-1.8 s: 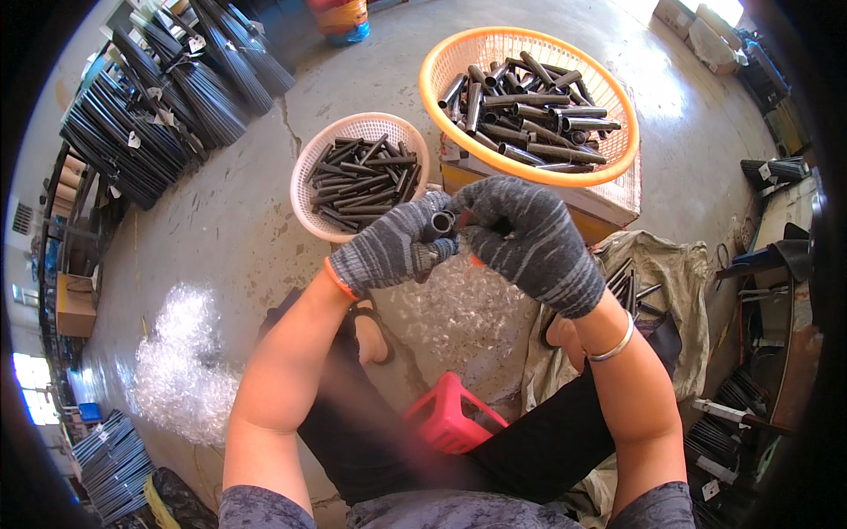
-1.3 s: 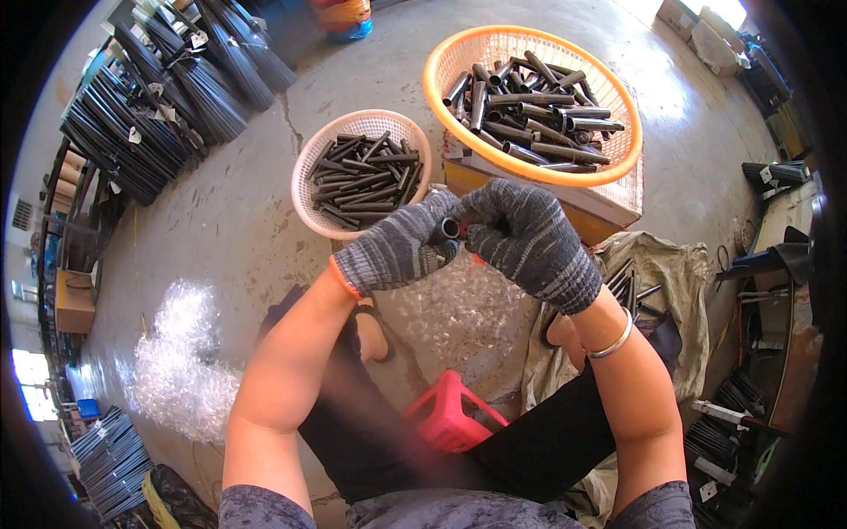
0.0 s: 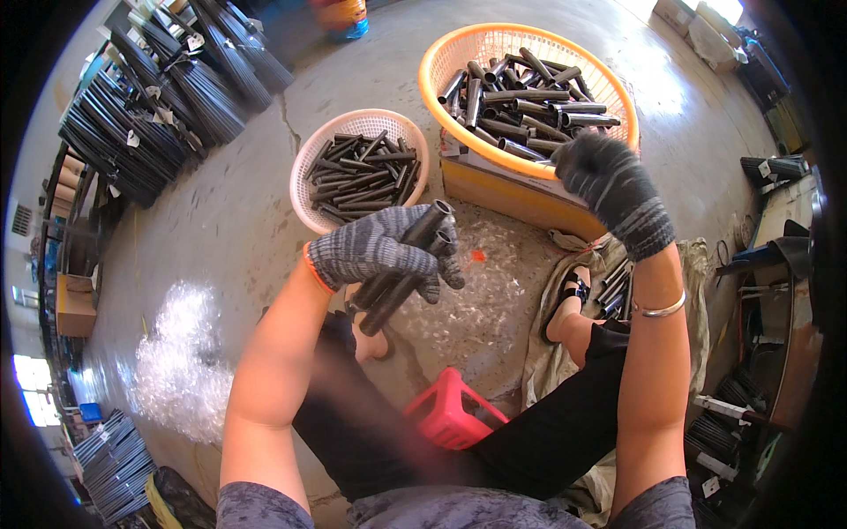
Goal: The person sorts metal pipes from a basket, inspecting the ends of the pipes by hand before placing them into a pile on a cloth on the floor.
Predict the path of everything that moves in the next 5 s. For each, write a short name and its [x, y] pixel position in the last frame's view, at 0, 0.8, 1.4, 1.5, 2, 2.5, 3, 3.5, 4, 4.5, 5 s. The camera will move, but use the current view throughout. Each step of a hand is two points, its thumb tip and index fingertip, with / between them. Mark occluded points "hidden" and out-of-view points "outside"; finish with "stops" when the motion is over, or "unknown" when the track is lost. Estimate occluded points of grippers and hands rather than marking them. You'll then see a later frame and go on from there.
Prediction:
bunch of dark metal pipes: [404, 267] [406, 267] [402, 257] [408, 260] [418, 259] [425, 268] [406, 265] [416, 260] [398, 236] [414, 246] [402, 246]
small flat scraper blade: hidden [468, 225] [538, 200] [521, 216] [476, 215] [474, 224] [472, 234] [470, 244] [490, 220] [459, 232] [475, 212]
left hand: [436, 270]/[455, 243] [434, 287]/[460, 262] [438, 263]/[451, 242] [442, 268]/[454, 247] [454, 264]/[481, 245] [443, 276]/[474, 248] [427, 261]/[450, 245] [447, 258]/[462, 218] [424, 240]/[442, 158] [449, 236]/[463, 172] [437, 235]/[449, 208]
right hand: [560, 168]/[562, 164] [483, 234]/[471, 214] [539, 192]/[545, 184] [522, 226]/[522, 205] [492, 225]/[484, 213] [563, 156]/[565, 153] [530, 217]/[526, 192] [482, 246]/[468, 229] [496, 225]/[485, 209] [465, 240]/[449, 220] [482, 226]/[477, 206]

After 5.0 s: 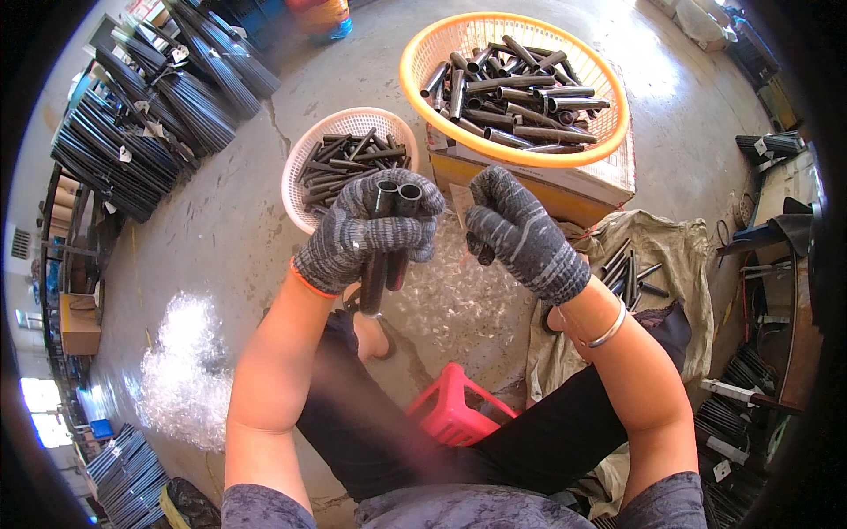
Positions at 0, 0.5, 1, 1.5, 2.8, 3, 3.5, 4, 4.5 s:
bunch of dark metal pipes: [386, 245] [386, 246] [467, 271] [471, 254] hidden hidden hidden hidden hidden
small flat scraper blade: [462, 205] [475, 203] [474, 197] [507, 155] [592, 120] [567, 130] [563, 138] [503, 212] [488, 155]
left hand: [421, 231]/[432, 202] [424, 249]/[436, 222] [469, 280]/[476, 263] [473, 273]/[486, 257] [568, 165]/[560, 106] [554, 212]/[546, 136] [419, 228]/[439, 182] [417, 238]/[421, 201] [424, 251]/[437, 225]
right hand: [470, 219]/[464, 199] [475, 219]/[476, 206] [478, 206]/[480, 199] [504, 157]/[510, 156] [618, 120]/[590, 111] [588, 128]/[562, 119] [583, 134]/[560, 122] [512, 221]/[495, 198] [493, 163]/[486, 150]

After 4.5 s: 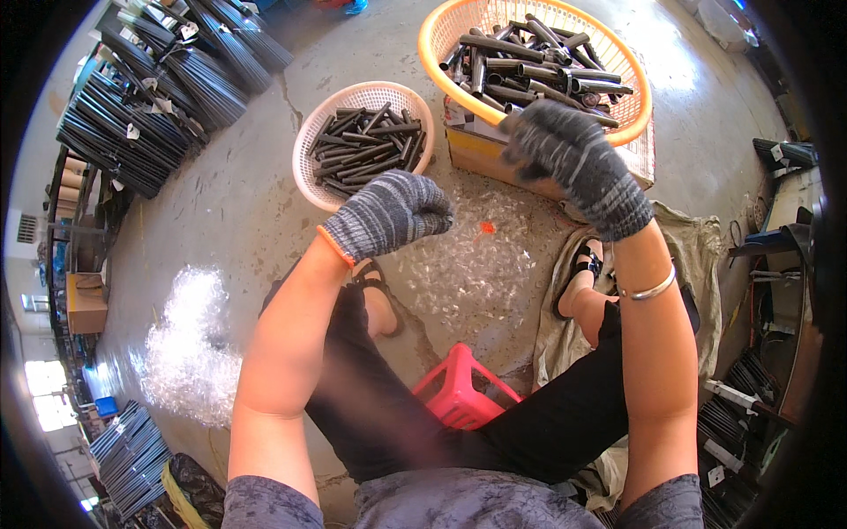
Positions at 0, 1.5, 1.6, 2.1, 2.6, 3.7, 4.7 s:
small flat scraper blade: [511, 130] [555, 129] [555, 131] [565, 125] [570, 123] hidden hidden
left hand: [439, 227]/[453, 201] [448, 215]/[452, 192] [442, 211]/[439, 200] [453, 215]/[457, 175] [442, 216]/[470, 173] [408, 247]/[424, 208] [412, 251]/[427, 214]
right hand: [516, 139]/[509, 125] [557, 129]/[550, 117] [560, 124]/[550, 120] [571, 121]/[561, 116] [576, 118]/[566, 112] [627, 360]/[625, 360] [604, 328]/[606, 328]

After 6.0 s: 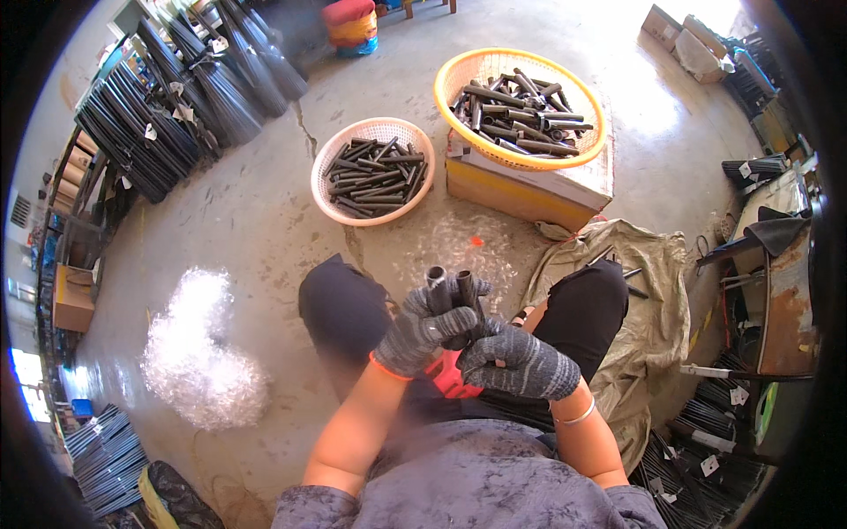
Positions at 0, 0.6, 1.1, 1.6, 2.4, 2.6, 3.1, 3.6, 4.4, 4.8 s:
small flat scraper blade: hidden hidden hidden hidden [470, 274] [470, 277] hidden hidden [475, 305] [478, 300]
pair of dark metal pipes: [454, 307] [433, 291] [428, 286] [422, 289] [441, 288] [443, 290] [445, 301] [425, 317] [413, 333] [407, 328]
left hand: [474, 316]/[479, 291] [451, 301]/[452, 271] [428, 269]/[444, 260] [427, 277]/[428, 266] [436, 294]/[431, 271] [434, 291]/[430, 273] [467, 325]/[460, 299] [442, 311]/[458, 299] [417, 339]/[441, 327] [405, 328]/[440, 320]
right hand: [473, 379]/[463, 369] [494, 288]/[490, 275] [499, 285]/[495, 275] [512, 292]/[510, 280] [477, 287]/[472, 270] [478, 282]/[475, 271] [490, 275]/[486, 264] [526, 267]/[529, 257] [480, 316]/[484, 312] [490, 304]/[490, 305]

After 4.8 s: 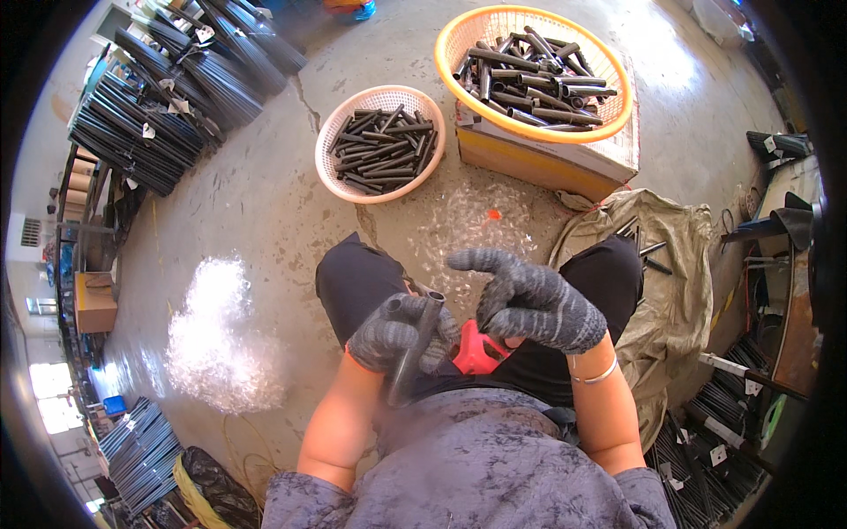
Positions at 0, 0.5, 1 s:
small flat scraper blade: [484, 315] [484, 298] [503, 271]
pair of dark metal pipes: [410, 341] [417, 338] [412, 323]
left hand: [408, 344]/[447, 328] [436, 338]/[453, 321] [416, 330]/[446, 282]
right hand: [496, 323]/[498, 319] [485, 308]/[489, 305] [505, 288]/[496, 257]

